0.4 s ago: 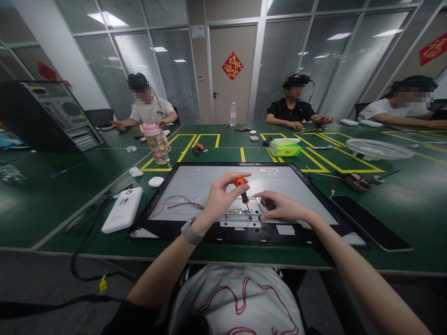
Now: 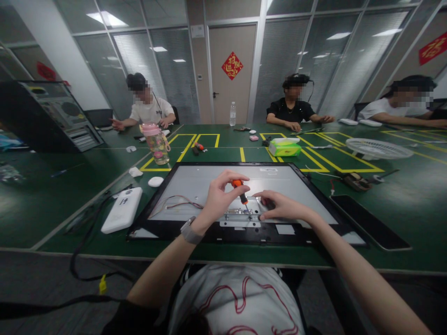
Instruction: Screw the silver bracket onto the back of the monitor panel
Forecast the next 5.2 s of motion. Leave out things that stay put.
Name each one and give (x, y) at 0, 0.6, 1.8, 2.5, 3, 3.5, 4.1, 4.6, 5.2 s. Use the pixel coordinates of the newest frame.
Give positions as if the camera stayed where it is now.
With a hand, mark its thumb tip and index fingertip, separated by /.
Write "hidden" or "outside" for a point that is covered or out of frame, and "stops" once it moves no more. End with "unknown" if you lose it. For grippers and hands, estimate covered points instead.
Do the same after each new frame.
orange and black screwdriver: (242, 196) (243, 196) (243, 196) (242, 195) (242, 191) (244, 193) (228, 188) stops
left hand: (249, 187)/(249, 180) (248, 187)/(248, 177) (246, 185)/(251, 177) (246, 185)/(249, 173) (242, 183)/(247, 168) (244, 188)/(243, 163) (236, 179)/(230, 168) (239, 183)/(235, 172) (235, 184)/(235, 172)

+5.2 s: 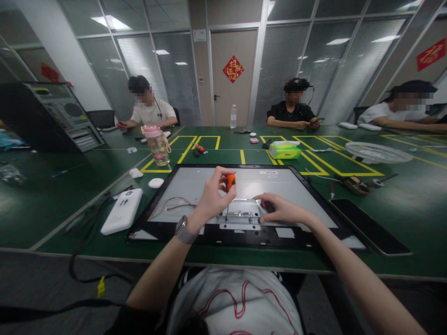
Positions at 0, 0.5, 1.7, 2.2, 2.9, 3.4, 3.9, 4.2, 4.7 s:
left hand: (236, 187)/(235, 175) (229, 178)/(235, 179) (236, 179)/(238, 177) (229, 174)/(237, 174) (229, 172)/(236, 173) (230, 175)/(236, 171) (230, 175)/(236, 170) (224, 173)/(237, 172) (224, 173)/(237, 172)

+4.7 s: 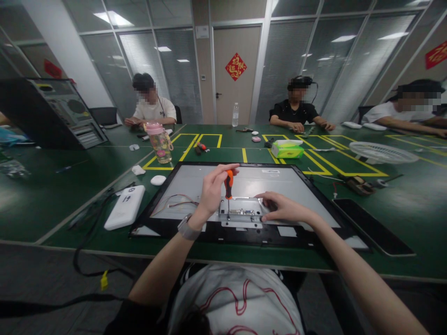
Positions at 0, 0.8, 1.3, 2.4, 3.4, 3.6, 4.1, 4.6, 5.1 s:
orange and black screwdriver: (228, 190) (229, 194) (228, 190) (225, 191) (219, 192) (219, 192) (221, 193) (225, 193) (237, 196)
left hand: (227, 170)/(240, 169) (237, 174)/(241, 174) (231, 170)/(237, 173) (233, 172)/(236, 184) (225, 171)/(217, 187) (228, 174)/(220, 188) (229, 175)/(221, 190) (232, 174)/(230, 190) (245, 182)/(254, 184)

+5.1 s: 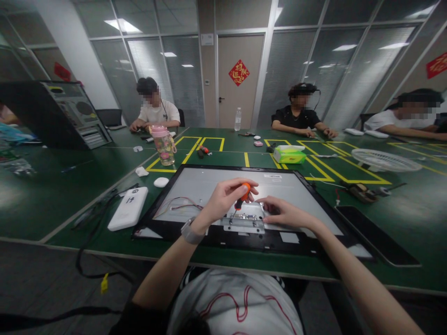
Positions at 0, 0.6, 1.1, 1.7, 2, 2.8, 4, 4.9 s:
orange and black screwdriver: (240, 200) (233, 198) (231, 197) (231, 195) (230, 196) (227, 197) (229, 197) (229, 194)
left hand: (249, 187)/(257, 189) (240, 185)/(244, 184) (238, 184)/(240, 181) (229, 179)/(241, 176) (233, 181)/(240, 177) (234, 181)/(238, 176) (231, 180)/(237, 180) (229, 178)/(238, 178)

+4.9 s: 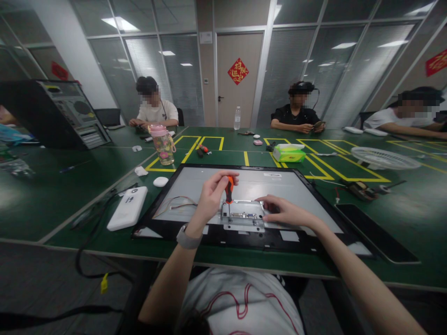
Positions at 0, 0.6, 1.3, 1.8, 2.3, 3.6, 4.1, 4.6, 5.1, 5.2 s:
left hand: (229, 177)/(238, 177) (233, 180)/(238, 181) (228, 178)/(238, 179) (221, 176)/(229, 181) (224, 177)/(230, 183) (221, 173)/(225, 173) (222, 174)/(226, 175) (224, 176)/(230, 173) stops
right hand: (262, 218)/(254, 203) (262, 219)/(255, 204) (261, 220)/(254, 203) (262, 223)/(254, 202) stops

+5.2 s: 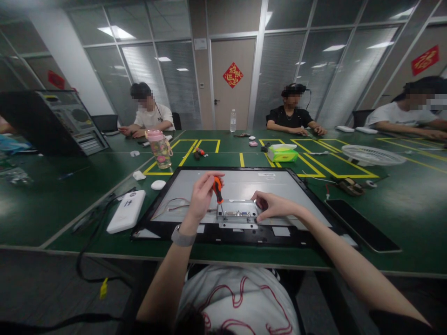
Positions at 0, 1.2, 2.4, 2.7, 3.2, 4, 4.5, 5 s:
orange and black screwdriver: (219, 195) (220, 195) (221, 196) (220, 193) (221, 194) (226, 235) (255, 277) (236, 275)
left hand: (216, 176)/(222, 177) (216, 177)/(223, 177) (219, 178)/(222, 179) (214, 175)/(223, 172) (215, 179)/(224, 172) (254, 221)/(258, 204) (269, 272)/(278, 258) (246, 277)/(250, 279)

